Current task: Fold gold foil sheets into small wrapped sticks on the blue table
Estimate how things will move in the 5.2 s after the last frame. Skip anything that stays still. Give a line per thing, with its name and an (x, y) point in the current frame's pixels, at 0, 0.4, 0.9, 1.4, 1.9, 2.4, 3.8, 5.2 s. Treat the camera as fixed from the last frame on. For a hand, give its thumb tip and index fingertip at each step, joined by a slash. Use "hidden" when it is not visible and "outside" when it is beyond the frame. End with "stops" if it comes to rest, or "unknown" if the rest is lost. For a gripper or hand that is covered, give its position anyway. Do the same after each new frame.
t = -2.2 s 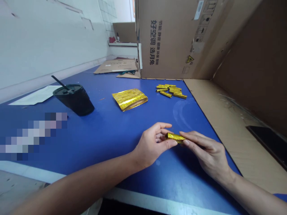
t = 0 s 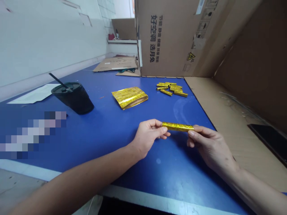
folded gold foil stick: (178, 127) (177, 125) (177, 128) (185, 113) (176, 96) (176, 91) (172, 78) (172, 78)
left hand: (168, 128)/(165, 128) (167, 126)/(165, 126) (170, 130)/(170, 126) (170, 136)/(170, 129) (170, 137)/(171, 132) (169, 138)/(171, 134) (128, 108)/(128, 107) (147, 122)/(149, 119)
right hand: (189, 132)/(188, 134) (191, 131)/(188, 127) (188, 132)/(188, 119) (189, 118)/(190, 114) (181, 98)/(182, 98) (182, 95)/(182, 95) (168, 112)/(166, 113) (175, 106)/(173, 105)

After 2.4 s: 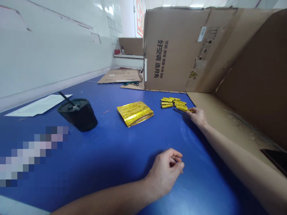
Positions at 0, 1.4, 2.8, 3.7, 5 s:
folded gold foil stick: (182, 108) (180, 97) stops
gold foil sheet with tan paper back: hidden hidden (170, 150) (168, 142) (176, 146)
left hand: (181, 164)/(183, 159) (134, 124)/(133, 123) (154, 142)/(156, 138) (166, 152)/(169, 152) (167, 142)/(162, 133)
right hand: (187, 112)/(187, 111) (175, 130)/(173, 131) (183, 125)/(180, 122) (186, 163)/(178, 143) (191, 144)/(186, 142)

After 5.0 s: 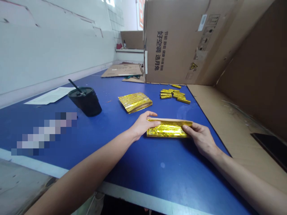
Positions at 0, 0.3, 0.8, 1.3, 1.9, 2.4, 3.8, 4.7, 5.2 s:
gold foil sheet with tan paper back: (170, 128) (171, 126) (169, 127) (170, 138) (171, 137) (171, 139) (166, 125) (162, 122) (156, 126)
left hand: (161, 124)/(158, 117) (162, 122)/(158, 121) (157, 116)/(154, 120) (161, 122)/(160, 125) (185, 159)/(180, 141) (186, 189)/(186, 151) (173, 149)/(172, 143) (160, 128)/(155, 118) (176, 151)/(172, 129)
right hand: (183, 126)/(179, 126) (185, 125)/(181, 124) (183, 126)/(180, 130) (177, 133)/(174, 134) (179, 133)/(179, 138) (178, 133)/(177, 134) (169, 151)/(164, 128) (165, 157)/(164, 135) (169, 154)/(162, 141)

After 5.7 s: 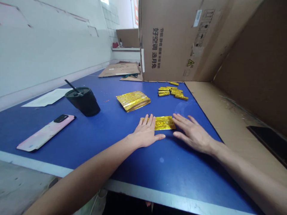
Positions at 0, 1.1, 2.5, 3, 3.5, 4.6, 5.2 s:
gold foil sheet with tan paper back: (162, 123) (167, 122) (158, 122) (162, 123) (163, 122) (169, 128) (168, 124)
left hand: (166, 136)/(155, 118) (175, 153)/(168, 129) (178, 151)/(172, 124) (159, 133)/(155, 116) (156, 126)/(158, 119) (173, 148)/(171, 128) (170, 138)/(161, 120)
right hand: (173, 134)/(170, 120) (177, 125)/(173, 121) (166, 148)/(165, 128) (172, 138)/(168, 126) (177, 127)/(174, 127) (161, 154)/(158, 127) unknown

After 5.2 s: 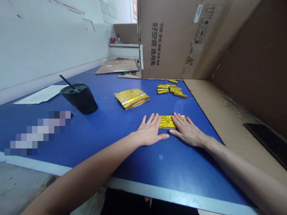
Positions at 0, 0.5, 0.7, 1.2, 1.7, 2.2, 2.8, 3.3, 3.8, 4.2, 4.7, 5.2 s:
gold foil sheet with tan paper back: (166, 122) (166, 121) (168, 121) (168, 123) (165, 123) (165, 124) (171, 128) (167, 121) (168, 122) (166, 120) (166, 118) (166, 120)
left hand: (169, 135)/(160, 117) (202, 139)/(188, 117) (186, 136)/(177, 116) (168, 139)/(166, 120) (168, 139)/(166, 119) (166, 138)/(164, 120) (175, 142)/(169, 138) (156, 131)/(161, 128) (160, 136)/(159, 132) (161, 138)/(160, 131) (153, 127)/(156, 129) (153, 125)/(154, 126)

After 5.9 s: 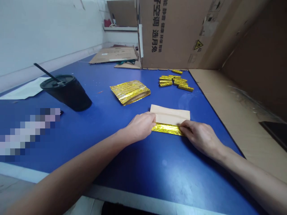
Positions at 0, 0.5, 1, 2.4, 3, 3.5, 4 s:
gold foil sheet with tan paper back: (170, 120) (170, 120) (170, 119) (170, 119) (172, 118) (175, 121) (176, 123)
left hand: (152, 123)/(152, 125) (153, 123)/(153, 123) (154, 124)/(153, 122) (174, 146)/(168, 128) (168, 128)/(159, 117) (164, 127)/(161, 111) (172, 132)/(163, 109)
right hand: (183, 128)/(181, 130) (182, 126)/(182, 128) (182, 126)/(182, 128) (178, 134)/(176, 135) (174, 134)/(174, 134) (167, 153)/(168, 147) (164, 163)/(161, 150)

